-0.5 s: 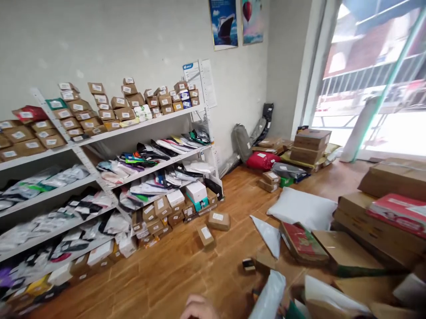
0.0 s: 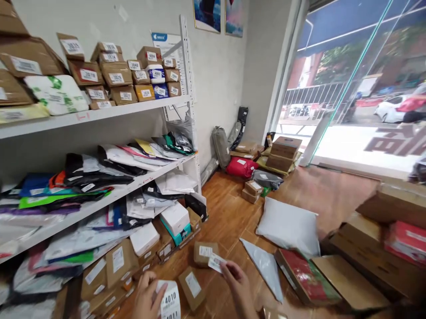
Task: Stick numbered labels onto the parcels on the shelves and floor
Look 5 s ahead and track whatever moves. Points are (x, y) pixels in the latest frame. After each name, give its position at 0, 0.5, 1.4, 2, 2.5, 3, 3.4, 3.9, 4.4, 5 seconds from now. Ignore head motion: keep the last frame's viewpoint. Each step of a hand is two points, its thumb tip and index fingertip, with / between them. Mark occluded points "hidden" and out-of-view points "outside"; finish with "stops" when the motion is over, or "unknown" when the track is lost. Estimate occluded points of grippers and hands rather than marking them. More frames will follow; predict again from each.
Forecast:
strip of numbered labels: (170, 301) (175, 209) (169, 195) (171, 198) (171, 197) (168, 194) (181, 186) (198, 231) (191, 296) (198, 298)
white number label 4003: (216, 262) (201, 197) (175, 190) (172, 191) (172, 191) (172, 191) (172, 191) (172, 191) (172, 191) hidden
large white plastic mailer: (176, 183) (176, 183) (183, 188) (182, 191) (181, 193) (179, 185) (179, 185) (179, 185) (179, 185) hidden
left hand: (168, 269)/(166, 271) (174, 199)/(173, 203) (171, 187)/(170, 190) (172, 189)/(170, 192) (172, 188)/(170, 192) (165, 185)/(166, 190) (180, 183)/(177, 185) (196, 228)/(196, 233) (191, 288)/(192, 299) (195, 287)/(198, 291)
right hand: (222, 266)/(221, 265) (199, 190)/(202, 195) (174, 188)/(176, 189) (188, 189)/(192, 189) (187, 187)/(191, 186) (183, 181)/(186, 181) (181, 183)/(181, 186) (198, 225)/(202, 231) (191, 284)/(193, 287) (198, 287)/(200, 288)

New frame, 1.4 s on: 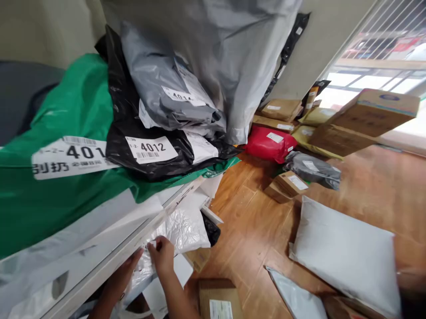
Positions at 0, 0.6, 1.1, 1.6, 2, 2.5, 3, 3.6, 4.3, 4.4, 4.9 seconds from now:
strip of numbered labels: (130, 297) (139, 306) (137, 305) outside outside hidden outside outside outside outside outside
white number label 4003: (152, 245) (144, 251) (144, 251) (144, 251) (144, 251) (144, 251) (144, 251) hidden hidden hidden hidden
large white plastic mailer: (174, 235) (172, 239) (171, 242) (164, 236) (163, 233) (163, 233) (163, 233) hidden hidden hidden hidden
left hand: (138, 254)/(138, 254) (143, 249)/(138, 255) (142, 253)/(140, 258) (107, 286)/(119, 287) outside unknown
right hand: (151, 245)/(154, 247) (188, 244)/(197, 235) (184, 230)/(193, 218) (176, 237)/(183, 224) outside unknown

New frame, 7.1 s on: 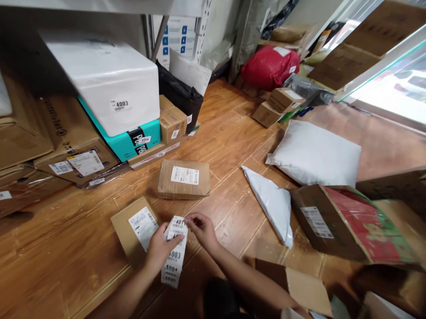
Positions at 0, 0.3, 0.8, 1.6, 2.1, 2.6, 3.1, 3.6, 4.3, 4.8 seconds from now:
strip of numbered labels: (174, 252) (175, 245) (165, 257) (153, 294) hidden hidden hidden hidden hidden hidden
left hand: (182, 234)/(176, 230) (183, 233)/(180, 229) (165, 246)/(158, 251) (146, 284)/(156, 294) unknown
right hand: (185, 221)/(185, 223) (184, 217)/(185, 219) (213, 186)/(215, 187) (172, 264)/(162, 239) unknown

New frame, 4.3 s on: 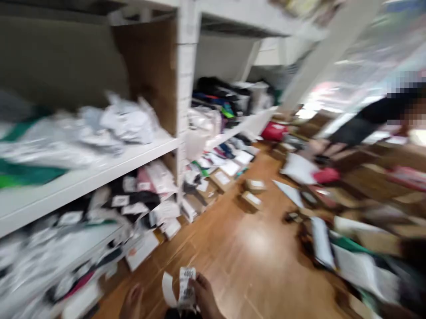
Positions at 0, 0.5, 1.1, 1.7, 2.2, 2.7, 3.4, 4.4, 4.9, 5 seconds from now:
strip of numbered labels: (187, 288) (182, 249) (157, 250) (156, 248) (156, 254) (157, 253) (155, 253) (159, 233) stops
right hand: (188, 279)/(190, 281) (184, 248)/(187, 250) (158, 239)/(156, 241) (150, 228)/(155, 225) (150, 231)/(150, 228) (145, 234)/(143, 230) (151, 229)/(150, 226) (144, 229)/(147, 226) stops

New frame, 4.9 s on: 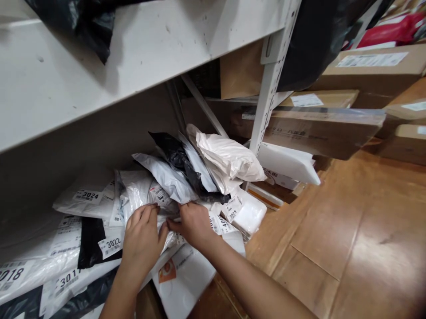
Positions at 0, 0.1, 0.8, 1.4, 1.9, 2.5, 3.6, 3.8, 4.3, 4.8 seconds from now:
strip of numbered labels: (218, 225) (218, 226) (199, 272) (188, 295) (160, 314) (166, 310) (175, 299) (172, 292) (205, 287) (211, 272)
small glossy white mailer: (143, 197) (141, 196) (153, 229) (140, 224) (133, 220) (130, 226) (119, 213) (118, 209) (113, 230) (113, 230)
left hand: (163, 222)/(160, 211) (163, 222)/(161, 211) (196, 258)/(196, 257) (142, 245)/(149, 229) (152, 238)/(152, 234) (152, 240)/(155, 233) (170, 217)/(171, 214) (169, 213)/(168, 209) (170, 215)/(178, 210) (193, 208)/(191, 207)
right hand: (168, 219)/(178, 213) (168, 220)/(178, 211) (201, 229)/(196, 226) (184, 257)/(180, 258) (155, 243)/(162, 253) (162, 296)/(167, 286) (168, 224)/(166, 228) (169, 220)/(173, 232) (203, 254)/(203, 253) (200, 219)/(200, 219)

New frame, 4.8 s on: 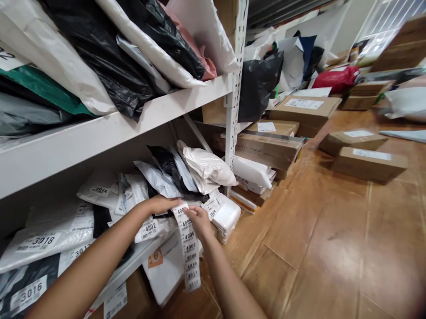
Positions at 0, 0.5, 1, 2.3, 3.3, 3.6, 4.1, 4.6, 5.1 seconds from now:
strip of numbered labels: (189, 245) (189, 244) (190, 246) (168, 228) (199, 211) (180, 211) (188, 219) (196, 228) (206, 241)
left hand: (180, 201)/(179, 202) (183, 203)/(179, 208) (180, 203)/(180, 205) (164, 191)/(162, 192) (173, 186)/(177, 187) (173, 182)/(180, 180) (176, 181)/(174, 178) (174, 179)/(177, 178) (177, 181)/(179, 184)
right hand: (184, 208)/(185, 210) (186, 205)/(192, 214) (190, 214)/(197, 224) (164, 201)/(168, 208) (197, 185)/(195, 189) (179, 195)/(178, 188) (180, 187)/(183, 191) unknown

